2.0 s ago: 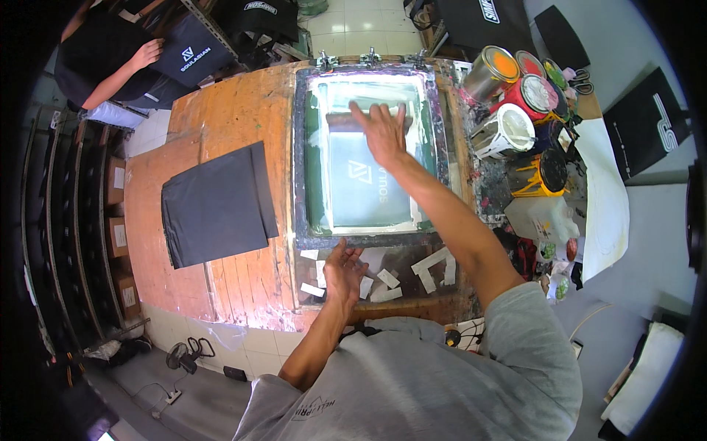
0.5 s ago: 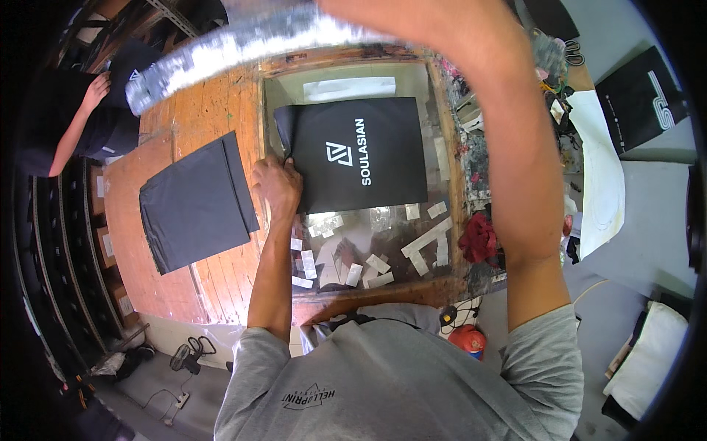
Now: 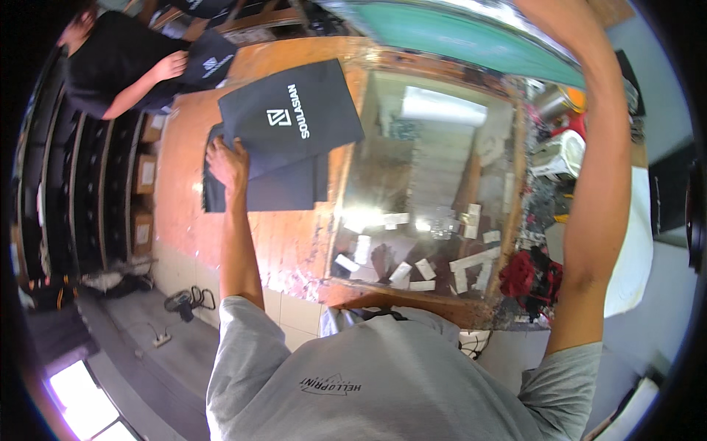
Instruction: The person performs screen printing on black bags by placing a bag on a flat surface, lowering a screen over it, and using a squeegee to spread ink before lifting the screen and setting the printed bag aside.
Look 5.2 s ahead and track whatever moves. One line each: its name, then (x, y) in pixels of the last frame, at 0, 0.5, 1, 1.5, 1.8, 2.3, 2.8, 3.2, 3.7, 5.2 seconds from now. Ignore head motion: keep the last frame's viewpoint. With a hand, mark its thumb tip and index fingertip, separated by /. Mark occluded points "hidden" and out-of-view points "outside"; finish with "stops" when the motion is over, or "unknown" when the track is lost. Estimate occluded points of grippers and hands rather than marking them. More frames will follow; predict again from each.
screen printing frame: (464, 33) (452, 34) (458, 39) (459, 38) (473, 40) (459, 41) (465, 94) (439, 145) (434, 147) (434, 95)
wooden squeegee: hidden hidden hidden hidden hidden hidden (483, 79) (431, 193) (435, 152) (467, 86)
black plastic bag: (292, 116) (278, 119) stops
black plastic bag: (271, 187) (274, 176) (305, 175) (413, 151) (431, 158) (429, 161) (436, 175) hidden hidden (430, 168)
left hand: (239, 139)/(230, 141) (301, 186)/(298, 186) (353, 180)/(348, 175) (458, 189)/(458, 162) (459, 197)/(456, 168) (445, 214)/(443, 182) (442, 210)/(426, 171) (395, 216)/(396, 218) (396, 223)/(398, 221) (370, 149)/(362, 146)
right hand: outside outside outside outside outside outside (459, 79)/(472, 57) (436, 200)/(427, 171) (442, 155)/(425, 129) (454, 94)/(475, 56)

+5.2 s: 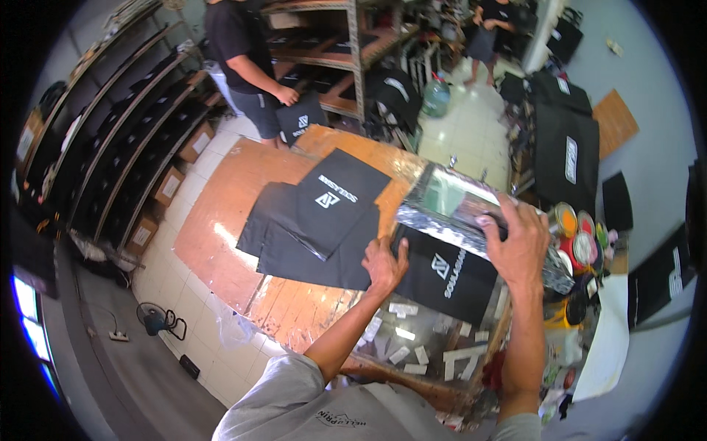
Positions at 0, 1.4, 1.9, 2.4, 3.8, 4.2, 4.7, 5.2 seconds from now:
screen printing frame: (470, 218) (494, 181) (485, 198) (459, 258) (449, 255) stops
wooden squeegee: (492, 215) (528, 135) (521, 167) (428, 309) (425, 311) (426, 310) stops
black plastic bag: (444, 273) (271, 283) (255, 282) stops
translucent plastic jug: (565, 347) (565, 347) (565, 347) (565, 347) (517, 256) (514, 263) (552, 340) (555, 347)
left hand: (402, 248)/(396, 245) (213, 279)/(214, 279) (405, 286)/(401, 267) (424, 297)/(432, 299) (422, 307)/(419, 308) (424, 307)/(422, 306) (421, 306)/(419, 303) (421, 305)/(425, 306)
right hand: (483, 220)/(501, 196) (532, 130)/(538, 123) (517, 169)/(527, 153) (436, 323)/(450, 312) (495, 254)/(510, 231) (502, 267)/(519, 245) (535, 343)/(560, 344) (431, 333)/(436, 313)

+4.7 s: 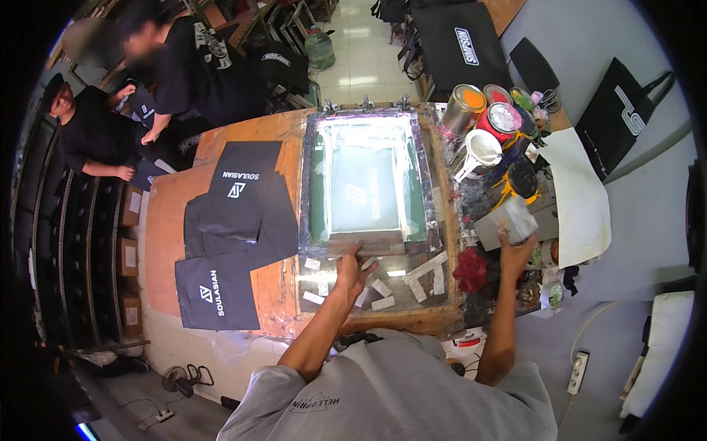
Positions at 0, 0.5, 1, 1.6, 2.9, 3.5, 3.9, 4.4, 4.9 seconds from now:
wooden squeegee: (366, 244) (367, 240) (365, 219) (371, 178) (355, 140) (363, 121) (379, 122) (406, 122) (366, 120)
left hand: (358, 243)/(360, 241) (361, 242)/(367, 240) (359, 261)/(360, 256) (334, 271)/(344, 262) (339, 274)/(357, 264) unknown
right hand: (497, 231)/(527, 222) (377, 264)/(370, 243) (376, 225)/(359, 207) (382, 181)/(369, 169) (364, 144)/(351, 135) (369, 127)/(356, 116) (388, 129)/(375, 117) (409, 138)/(411, 128) (376, 127)/(367, 118)

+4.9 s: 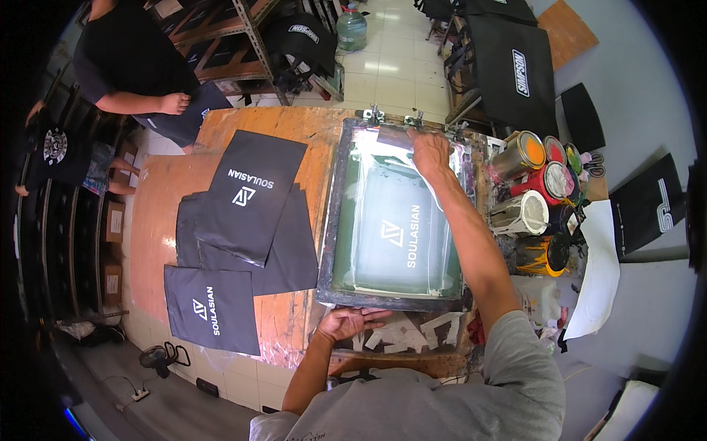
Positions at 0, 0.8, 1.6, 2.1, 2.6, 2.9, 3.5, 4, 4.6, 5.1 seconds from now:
wooden squeegee: (411, 139) (407, 162) (416, 141) (430, 152) (414, 148) (407, 146) (399, 149) (429, 143) (417, 139) (412, 143)
right hand: (421, 150)/(413, 137) (414, 172)/(401, 153) (423, 151)/(412, 131) (436, 162)/(429, 138) (421, 159)/(409, 135) (417, 151)/(403, 130) (397, 153)/(384, 132) (433, 153)/(423, 133) (421, 152)/(410, 132) (416, 148)/(404, 127)

